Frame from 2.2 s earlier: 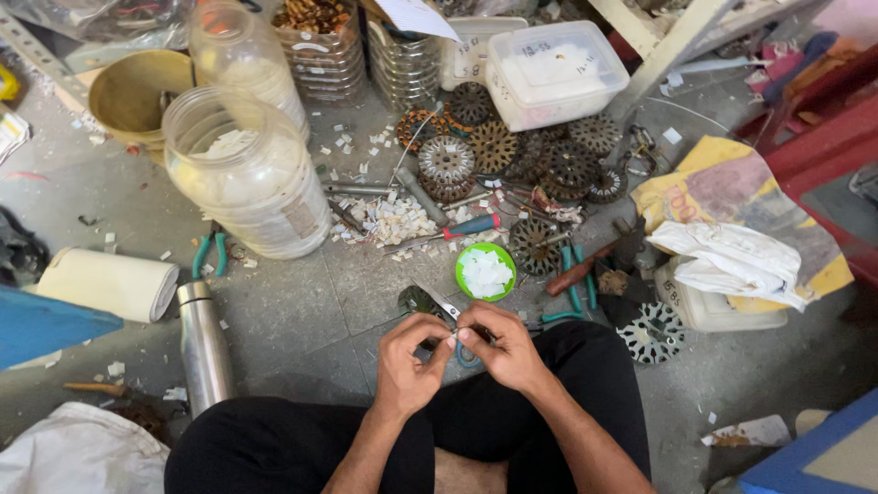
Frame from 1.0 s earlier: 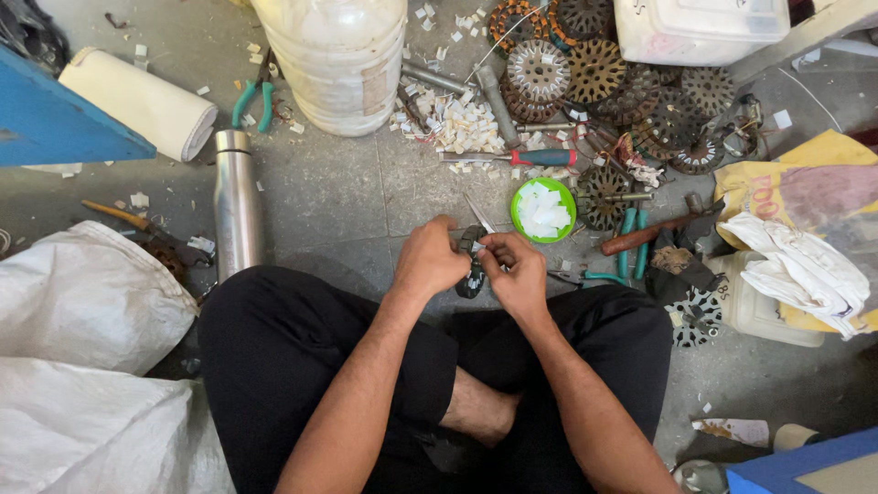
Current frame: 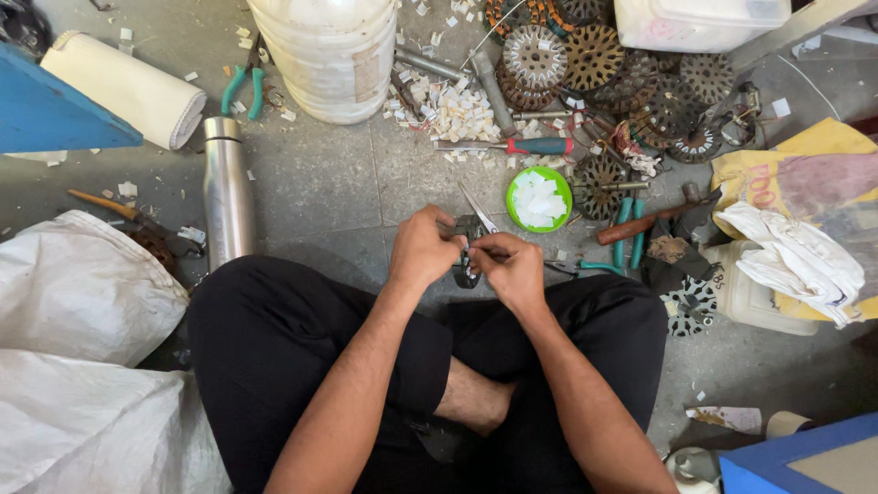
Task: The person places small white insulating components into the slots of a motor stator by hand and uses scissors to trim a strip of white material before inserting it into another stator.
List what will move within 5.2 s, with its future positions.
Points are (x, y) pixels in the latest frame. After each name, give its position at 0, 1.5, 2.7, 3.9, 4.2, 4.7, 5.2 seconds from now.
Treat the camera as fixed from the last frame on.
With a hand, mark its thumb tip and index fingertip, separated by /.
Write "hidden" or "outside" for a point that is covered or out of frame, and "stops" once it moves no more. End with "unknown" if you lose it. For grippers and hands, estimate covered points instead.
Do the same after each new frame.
blue-handled scissors: (490, 226) (490, 226) (490, 226) (513, 251) (494, 295) (483, 306) (478, 305)
dark motor stator on shaft: (466, 252) (472, 252) (465, 271) stops
small white insulation piece: hidden hidden (505, 236) (448, 215) (443, 221) stops
left hand: (463, 239)/(449, 224) (481, 233)/(473, 215) (499, 238)/(501, 234) (448, 220)/(446, 198) (443, 230)/(443, 209) (442, 227)/(437, 208) (440, 229)/(433, 211)
right hand: (473, 251)/(474, 248) (521, 208)/(531, 196) (512, 243)/(517, 234) (510, 268)/(520, 252) (522, 372)/(477, 343) (492, 376)/(477, 355) (486, 378)/(474, 357)

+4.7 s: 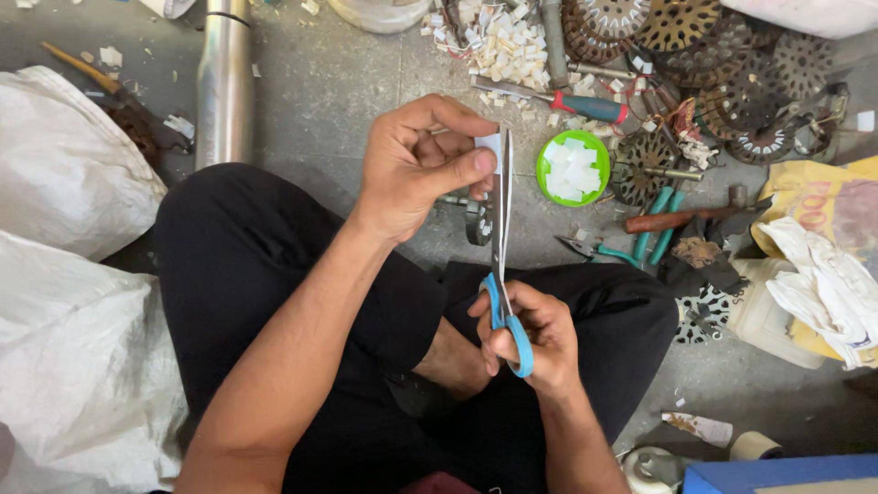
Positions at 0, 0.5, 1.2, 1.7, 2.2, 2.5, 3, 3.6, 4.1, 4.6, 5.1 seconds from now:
blue-handled scissors: (499, 261) (494, 259) (492, 266) (494, 266) (496, 268) (497, 269) (498, 268) (523, 249) (516, 250) (499, 259) (497, 261)
small white insulation piece: (488, 150) (482, 154) (482, 160) (479, 158) (477, 161) (474, 159) (472, 158) (473, 160) (489, 159) (481, 155) (480, 155)
right hand: (496, 337)/(479, 310) (489, 337)/(476, 311) (488, 343)/(475, 315) (488, 343)/(481, 322) (490, 344)/(484, 327) (491, 344)/(486, 327) (491, 343)/(486, 325) (504, 320)/(498, 301) (521, 322)/(490, 293) (505, 335)/(482, 307) (496, 335)/(480, 307)

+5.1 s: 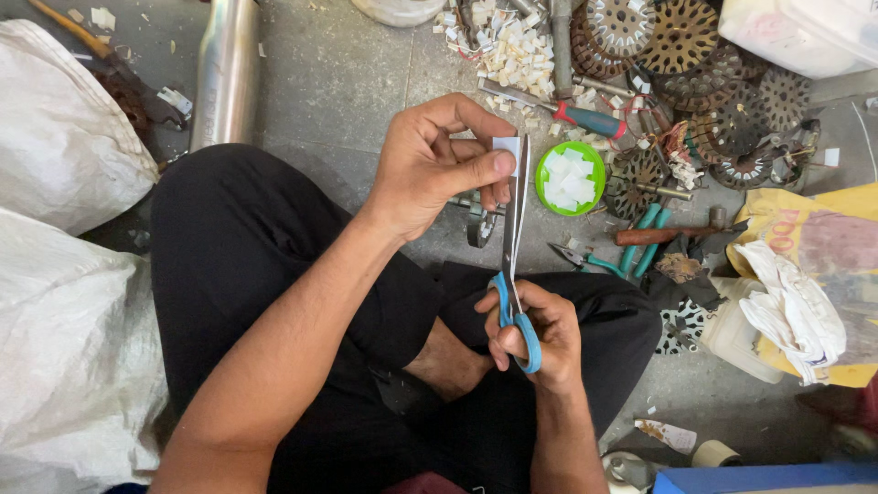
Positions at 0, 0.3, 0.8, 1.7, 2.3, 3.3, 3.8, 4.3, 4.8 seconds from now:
blue-handled scissors: (508, 259) (509, 259) (511, 260) (530, 265) (556, 198) stops
small white insulation piece: (506, 151) (507, 151) (504, 151) (504, 152) (545, 179) (547, 176) (534, 184) (524, 191) (521, 199)
left hand: (506, 159)/(506, 140) (506, 159)/(505, 142) (503, 159)/(504, 139) (504, 164)/(512, 124) (538, 177)/(548, 160) (536, 180)/(536, 155) unknown
right hand: (505, 333)/(486, 304) (505, 333)/(488, 305) (505, 333)/(493, 308) (508, 271)/(524, 256) (563, 191)/(574, 177) (550, 187)/(547, 189) (608, 189)/(603, 191) (551, 193)/(553, 192) (524, 197)/(526, 190)

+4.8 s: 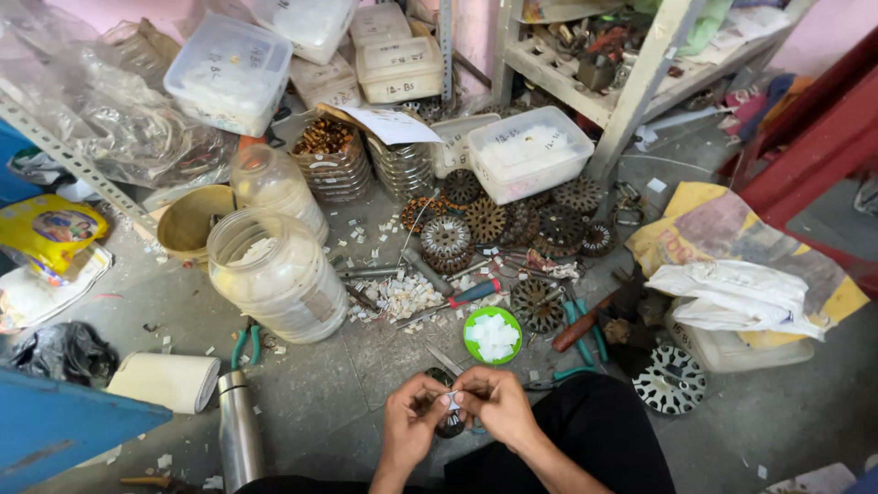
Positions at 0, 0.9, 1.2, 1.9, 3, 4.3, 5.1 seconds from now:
small white insulation piece: (453, 399) (457, 381) (463, 383) (458, 391) (441, 399) hidden hidden
left hand: (448, 396)/(447, 395) (447, 384)/(445, 378) (453, 393)/(449, 389) (451, 398)/(449, 392) (430, 392)/(422, 390) (439, 397)/(417, 374) (457, 382)/(449, 378)
right hand: (455, 396)/(453, 391) (469, 389)/(470, 384) (475, 383)/(478, 386) (467, 394)/(465, 386) (443, 408)/(444, 394) (493, 350)/(494, 339) (471, 364)/(478, 353)

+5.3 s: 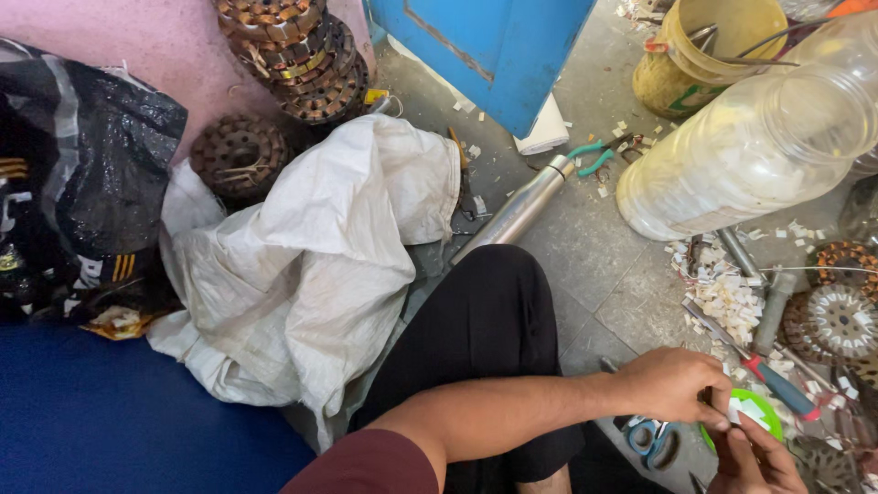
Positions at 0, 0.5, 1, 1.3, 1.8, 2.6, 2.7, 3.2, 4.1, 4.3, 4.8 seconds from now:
blue-handled scissors: (631, 416) (631, 416) (631, 416) (631, 416) (687, 428) (687, 451) (686, 450) (692, 455) (699, 459) (698, 459) (768, 470)
small white insulation piece: (733, 416) (718, 416) (733, 422) (739, 397) (773, 381) (761, 362) (760, 361) (760, 364) (760, 364) (759, 363) (755, 385)
left hand: (721, 431)/(714, 411) (710, 422)/(724, 410) (724, 428)/(733, 414) (736, 407)/(742, 392) (764, 391)/(774, 380) (759, 366)/(762, 352) (759, 365)/(762, 351) (760, 366)/(762, 353) (758, 367)/(765, 355) (758, 367)/(765, 355) (753, 380)/(761, 365)
right hand: (734, 436)/(737, 427) (724, 429)/(729, 430) (731, 430)/(742, 437) (721, 434)/(725, 439) (679, 440)/(700, 444) outside/(660, 471) outside/(660, 472) outside/(662, 476) outside/(668, 490) outside/(668, 492) (722, 487)/(721, 479)

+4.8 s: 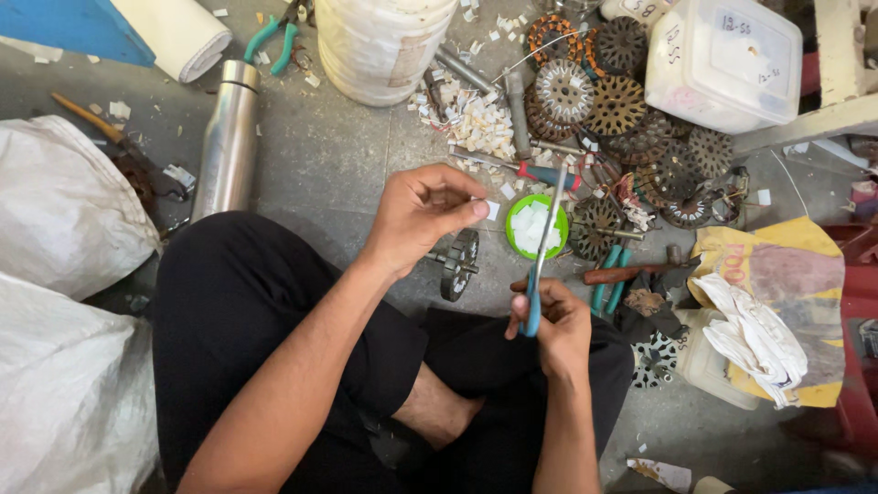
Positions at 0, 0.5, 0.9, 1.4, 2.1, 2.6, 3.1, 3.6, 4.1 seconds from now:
blue-handled scissors: (540, 258) (505, 271) (503, 253) (503, 253) (507, 248) (539, 246) (482, 285) stops
small white insulation piece: (490, 210) (483, 199) (509, 235) (506, 252) (505, 199) (483, 198) (471, 192) stops
left hand: (486, 207)/(487, 188) (485, 209)/(487, 192) (508, 238)/(503, 230) (511, 255)/(506, 246) (504, 203)/(506, 187) (482, 206)/(486, 182) (468, 200)/(471, 176) (467, 195)/(467, 172) (465, 193)/(466, 169)
right hand: (514, 301)/(515, 291) (504, 293)/(527, 280) (511, 259)/(510, 247) (501, 257)/(505, 255) (498, 282)/(523, 259) (512, 289)/(521, 272) (483, 355)/(461, 328) (474, 354)/(462, 329) (470, 351)/(462, 326)

